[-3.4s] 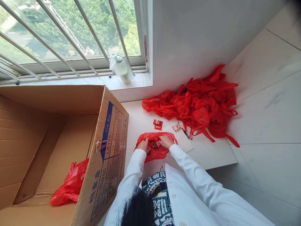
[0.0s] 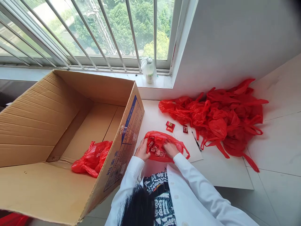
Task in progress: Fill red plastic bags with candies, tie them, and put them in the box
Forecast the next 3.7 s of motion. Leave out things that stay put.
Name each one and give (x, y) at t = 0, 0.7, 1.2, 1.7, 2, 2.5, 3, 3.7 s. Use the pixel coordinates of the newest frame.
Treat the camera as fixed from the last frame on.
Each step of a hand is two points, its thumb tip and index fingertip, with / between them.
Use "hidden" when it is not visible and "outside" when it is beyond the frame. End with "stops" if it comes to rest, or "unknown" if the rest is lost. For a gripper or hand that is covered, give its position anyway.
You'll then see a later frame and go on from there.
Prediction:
right hand: (165, 148)/(161, 147) (163, 145)/(160, 143) (178, 133)/(179, 130) (170, 126)/(171, 124) (174, 125)/(175, 123) (168, 147)/(166, 143) (155, 149)/(153, 148) (154, 148)/(149, 143)

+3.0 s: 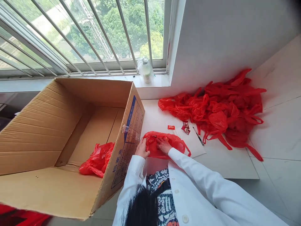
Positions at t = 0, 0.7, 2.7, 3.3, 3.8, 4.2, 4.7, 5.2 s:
red plastic bag: (163, 144) (164, 144) (165, 151) (168, 150) (170, 151) (170, 152) (166, 152) (167, 159)
left hand: (148, 151)/(148, 139) (148, 150)/(150, 137) (171, 142)/(173, 141) (172, 143)/(168, 143) (165, 143)/(167, 143) (163, 147)/(164, 148) (157, 160)/(156, 158) (168, 159)/(168, 153)
right hand: (158, 147)/(156, 146) (156, 145)/(151, 142) (171, 146)/(165, 140) (176, 149)/(176, 150) (167, 144)/(160, 138) (170, 144)/(168, 145) (182, 143)/(177, 137) (171, 156)/(167, 154)

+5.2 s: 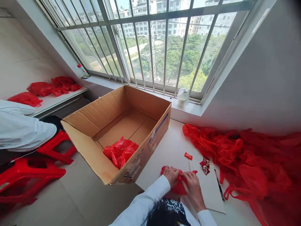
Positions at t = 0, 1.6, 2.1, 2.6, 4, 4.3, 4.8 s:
red plastic bag: (177, 181) hidden hidden hidden (120, 140) stops
red plastic bag: (252, 179) (252, 179) (252, 179) (232, 169) (180, 165) (178, 163) (174, 164)
right hand: (183, 180)/(179, 176) (179, 177)/(174, 174) (256, 194)/(265, 190) (248, 175)/(246, 176) (188, 168)/(187, 170) (196, 170)/(194, 171) (189, 175)/(185, 171)

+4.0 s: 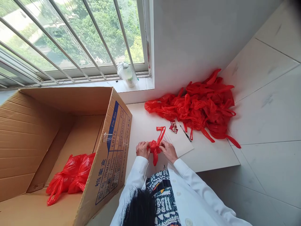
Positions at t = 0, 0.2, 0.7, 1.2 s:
left hand: (149, 148)/(150, 148) (145, 147)/(146, 149) (158, 153)/(161, 150) (151, 141)/(152, 141)
right hand: (161, 147)/(161, 148) (167, 143)/(166, 144) (164, 150)/(160, 148) (164, 141)/(161, 140)

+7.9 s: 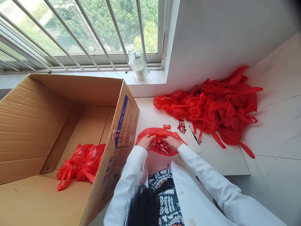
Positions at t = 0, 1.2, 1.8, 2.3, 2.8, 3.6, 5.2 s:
red plastic bag: (160, 141) (156, 138) (163, 153) (171, 159) (167, 149) (165, 150) hidden
left hand: (152, 143)/(155, 137) (143, 145)/(140, 137) (164, 150)/(160, 135) (171, 147)/(169, 152) (165, 150)/(165, 149) (156, 147)/(158, 146) unknown
right hand: (167, 142)/(163, 143) (181, 139)/(179, 141) (169, 150)/(168, 150) (171, 145)/(166, 147) (174, 145)/(169, 145) (173, 142)/(171, 143) unknown

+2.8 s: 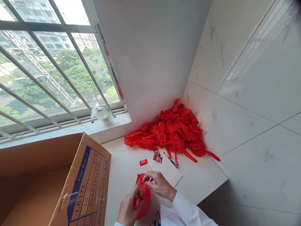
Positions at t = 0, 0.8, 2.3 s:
left hand: (141, 198)/(141, 197) (134, 199)/(136, 197) unknown
right hand: (146, 187)/(141, 188) (150, 183)/(148, 185) unknown

